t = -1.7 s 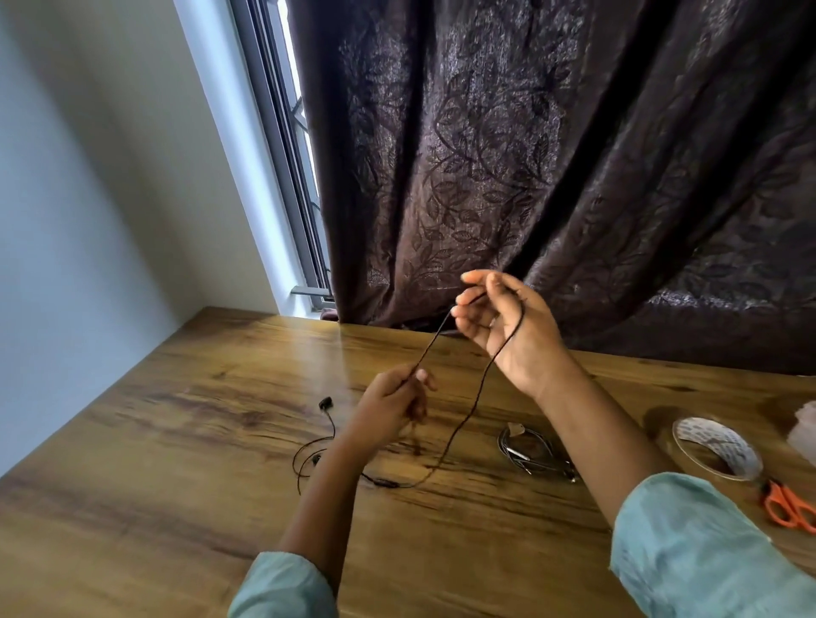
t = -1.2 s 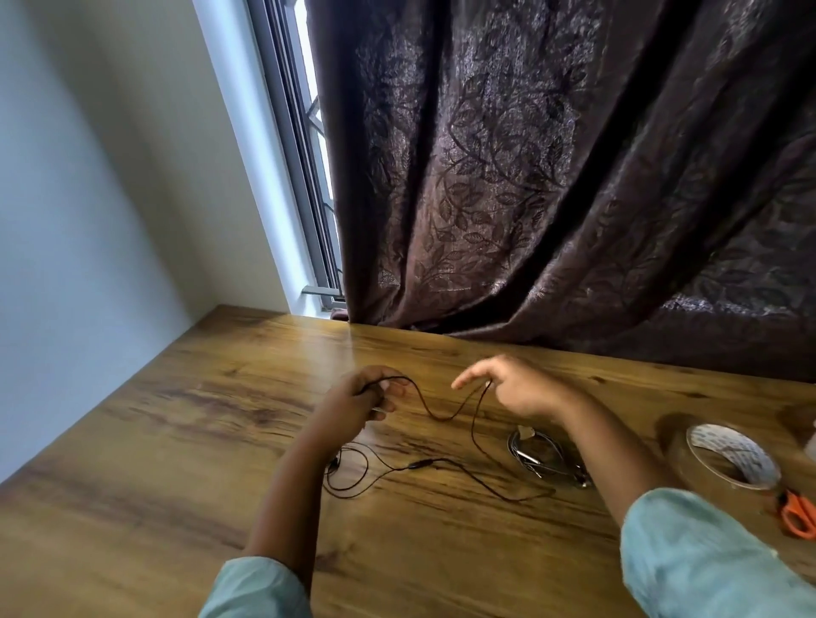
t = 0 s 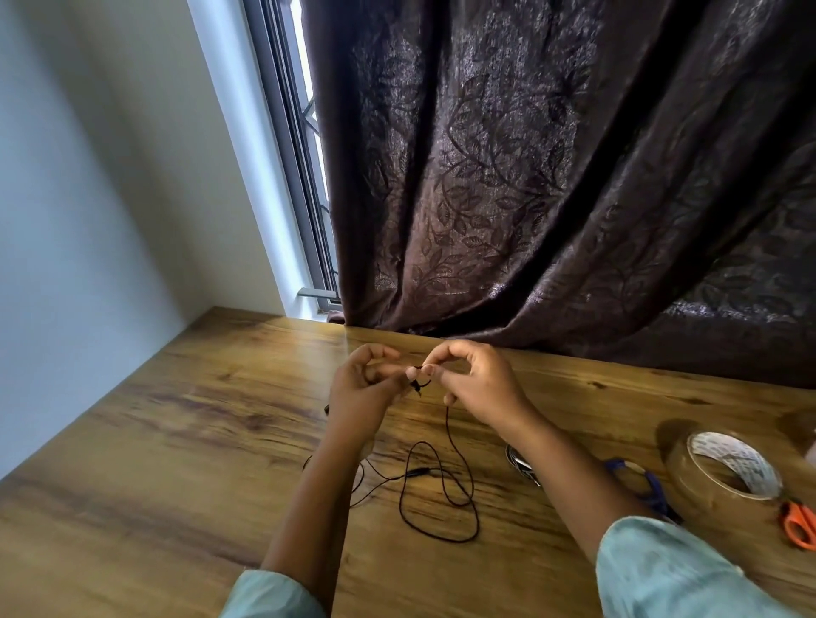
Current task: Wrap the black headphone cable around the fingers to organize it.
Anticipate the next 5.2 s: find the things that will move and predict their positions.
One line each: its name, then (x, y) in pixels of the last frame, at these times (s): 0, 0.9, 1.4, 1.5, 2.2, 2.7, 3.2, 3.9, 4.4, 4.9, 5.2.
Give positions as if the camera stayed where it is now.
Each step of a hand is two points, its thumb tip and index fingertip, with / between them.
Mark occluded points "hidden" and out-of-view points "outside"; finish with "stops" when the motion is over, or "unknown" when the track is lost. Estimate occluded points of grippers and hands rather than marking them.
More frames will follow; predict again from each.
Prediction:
black wired headphones: (427, 465) (431, 477) (399, 462) (399, 460) (415, 461) (416, 438) (407, 443) (410, 380) (406, 419) (396, 370) (383, 403)
left hand: (412, 374)/(399, 359) (425, 365)/(440, 320) (324, 338)/(329, 354) (325, 347)/(342, 335) (403, 394)/(420, 379) (422, 368)/(443, 345) (390, 374)/(402, 361) (404, 337)/(416, 306) (419, 401)/(437, 398) (390, 341)/(405, 310) (377, 355)/(395, 345)
right hand: (421, 366)/(424, 369) (428, 353)/(418, 358) (459, 351)/(457, 371) (461, 353)/(456, 370) (429, 378)/(434, 392) (429, 358)/(424, 369) (419, 404)/(426, 425) (413, 380)/(408, 396) (429, 366)/(428, 381) (411, 394)/(401, 409) (408, 414)/(410, 438)

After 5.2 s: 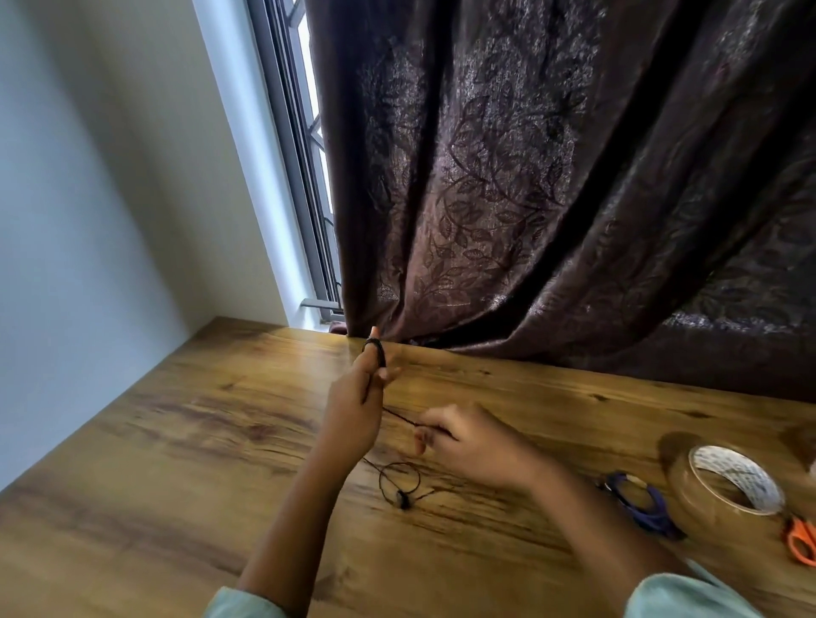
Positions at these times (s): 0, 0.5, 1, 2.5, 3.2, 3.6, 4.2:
black wired headphones: (385, 414) (397, 417) (379, 370) (376, 398) (427, 421) (428, 411) (437, 416)
left hand: (379, 367)/(397, 356) (402, 398)/(435, 375) (372, 350)/(380, 317) (375, 383)/(385, 351) (423, 409)/(456, 394) (420, 403)/(447, 384) (423, 384)/(437, 403)
right hand: (410, 426)/(411, 450) (408, 353)/(410, 361) (393, 399)/(383, 421) (395, 432)/(398, 445) (434, 384)/(416, 381) (438, 384)/(410, 373) (435, 388)/(426, 399)

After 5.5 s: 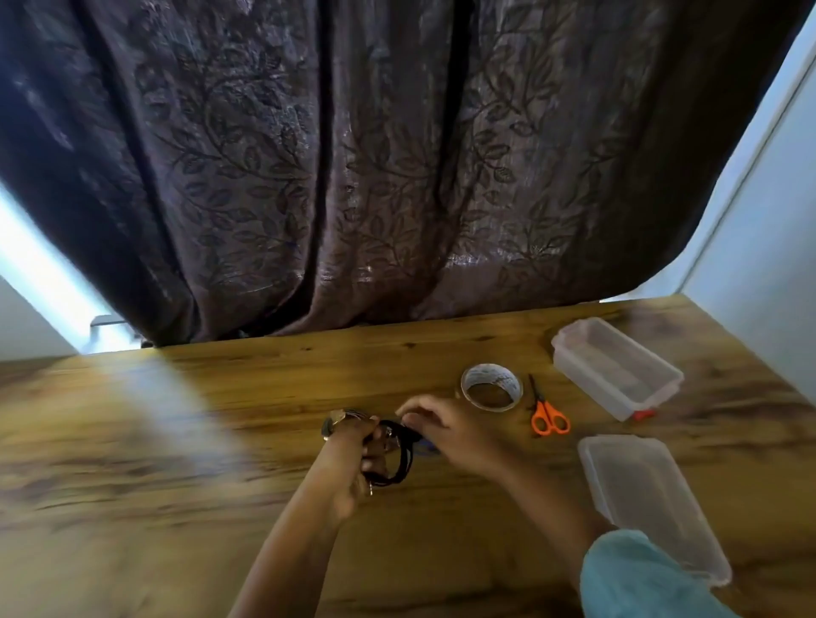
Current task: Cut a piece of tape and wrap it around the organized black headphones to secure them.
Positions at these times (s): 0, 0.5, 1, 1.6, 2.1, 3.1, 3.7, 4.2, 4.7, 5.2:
black wired headphones: (391, 454) (386, 400) (439, 370) (444, 364) (431, 365) (434, 374) (424, 365) (447, 353) stops
roll of brown tape: (491, 392) (487, 385) (488, 411) (478, 408) (476, 412) (484, 421) (481, 430) stops
orange-handled scissors: (544, 412) (544, 412) (544, 412) (544, 412) (544, 412) (544, 412) (544, 412) (539, 418) (534, 424) (528, 406)
left hand: (372, 421)/(377, 433) (415, 410)/(398, 402) (477, 398)/(441, 371) (450, 377)/(436, 357) (447, 377)/(430, 368) (450, 392)/(433, 377) (438, 377)/(426, 369) (457, 366)/(446, 352) stops
right hand: (402, 414)/(393, 415) (477, 403)/(450, 371) (469, 378)/(470, 363) (467, 374)/(469, 366) (470, 381)/(458, 365) (471, 387)/(467, 376) (476, 397)/(473, 375) (493, 402)/(494, 376) (545, 414)/(541, 383) (545, 419)/(541, 408)

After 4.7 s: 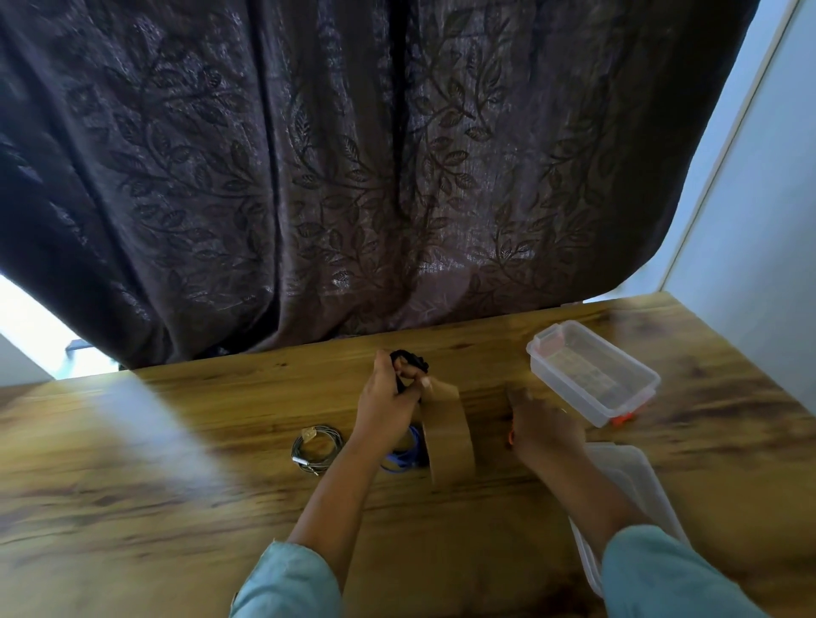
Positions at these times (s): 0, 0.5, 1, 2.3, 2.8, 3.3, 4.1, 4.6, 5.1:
black wired headphones: (409, 367) (411, 367) (407, 359) (410, 359) (408, 358) (383, 359) (399, 381) (393, 383) (367, 402)
roll of brown tape: (449, 449) (449, 446) (450, 445) (448, 443) (446, 443) (447, 445) (447, 445) (467, 399) (467, 403)
orange-handled scissors: (513, 433) (506, 415) (483, 399) (482, 394) (476, 393) (489, 382) (496, 433) hidden hidden
piece of brown tape: hidden hidden hidden (444, 384) (440, 383) (426, 359) (435, 363) (410, 354) (374, 369)
left hand: (424, 379)/(408, 370) (422, 380)/(406, 370) (425, 377)/(413, 363) (429, 378)/(415, 363) (427, 375)/(412, 363) (408, 361)/(393, 357) (425, 375)/(416, 389) (399, 369)/(399, 385) (365, 376)/(369, 398)
right hand: (520, 424)/(517, 392) (519, 430)/(516, 418) (489, 413)/(483, 395) (492, 409)/(469, 392) (482, 410)/(462, 387) (486, 405)/(483, 385) (470, 382)/(468, 388) (464, 419)/(438, 358) (388, 334)/(373, 335)

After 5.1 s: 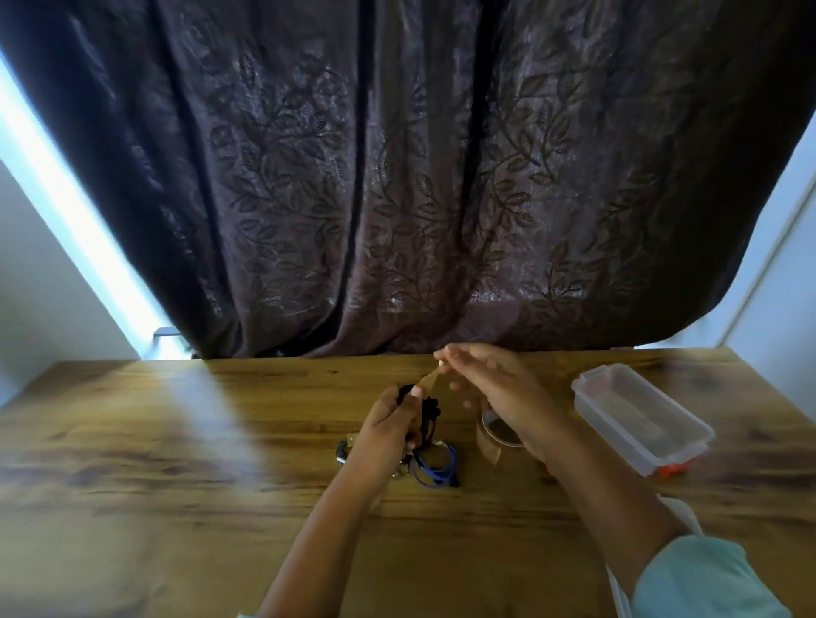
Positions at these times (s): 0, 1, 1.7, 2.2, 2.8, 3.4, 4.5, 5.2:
black wired headphones: (418, 410) (308, 419) (274, 438) (251, 437) (232, 435) (236, 435) (238, 441) (233, 442)
piece of brown tape: (428, 380) (349, 414) (300, 384) (256, 412) (226, 411) (242, 414) (244, 423) (249, 420)
left hand: (419, 386)/(420, 406) (333, 418)/(310, 419) (287, 428)/(290, 446) (257, 423)/(276, 436) (245, 426)/(260, 429) (246, 411)/(254, 414) (233, 416)/(259, 423) (245, 416)/(250, 420)
right hand: (446, 349)/(431, 350) (352, 390)/(340, 400) (304, 385)/(310, 368) (255, 414)/(258, 389) (238, 412)/(228, 400) (251, 412)/(238, 407) (253, 428)/(234, 415) (253, 417)/(244, 417)

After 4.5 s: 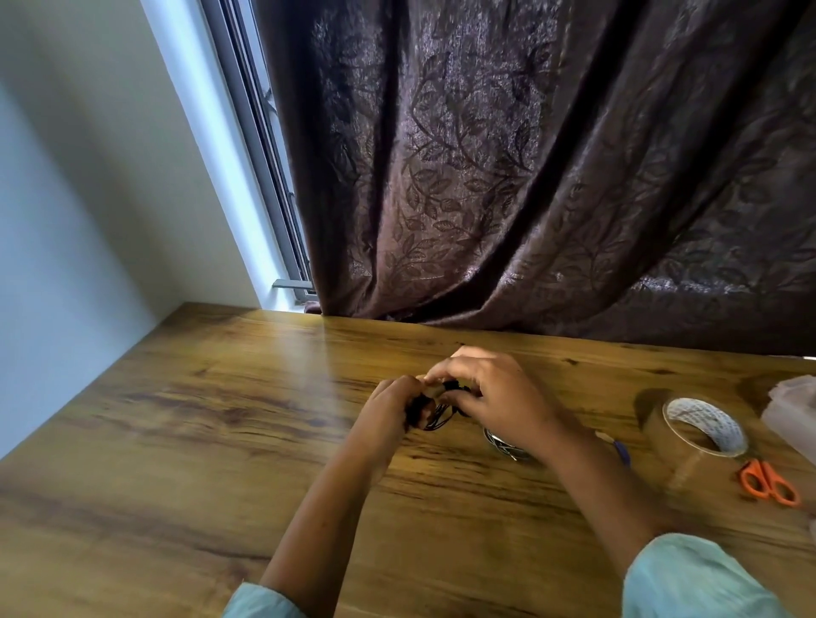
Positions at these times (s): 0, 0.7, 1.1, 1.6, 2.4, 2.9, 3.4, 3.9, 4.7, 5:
black wired headphones: (433, 406) (434, 408) (438, 413) (442, 413) (450, 424) (442, 458) (471, 475) (464, 478) (524, 485) (502, 491)
piece of brown tape: (432, 389) (439, 386) (444, 379) (443, 384) (445, 396) (434, 431) (460, 456) hidden hidden hidden
left hand: (423, 379)/(430, 389) (441, 382)/(439, 385) (440, 377)/(447, 391) (439, 377)/(453, 388) (442, 393)/(454, 398) (425, 433)/(441, 442) (451, 478)/(450, 458) (524, 468)/(533, 446) (538, 492)/(505, 474) (579, 479)/(563, 462)
right hand: (441, 395)/(422, 378) (439, 383)/(433, 382) (431, 384)/(437, 387) (431, 413)/(436, 374) (442, 384)/(447, 389) (450, 450)/(457, 436) (478, 450)/(484, 456) (604, 468)/(604, 437) (618, 487)/(606, 454) (626, 453)/(617, 433)

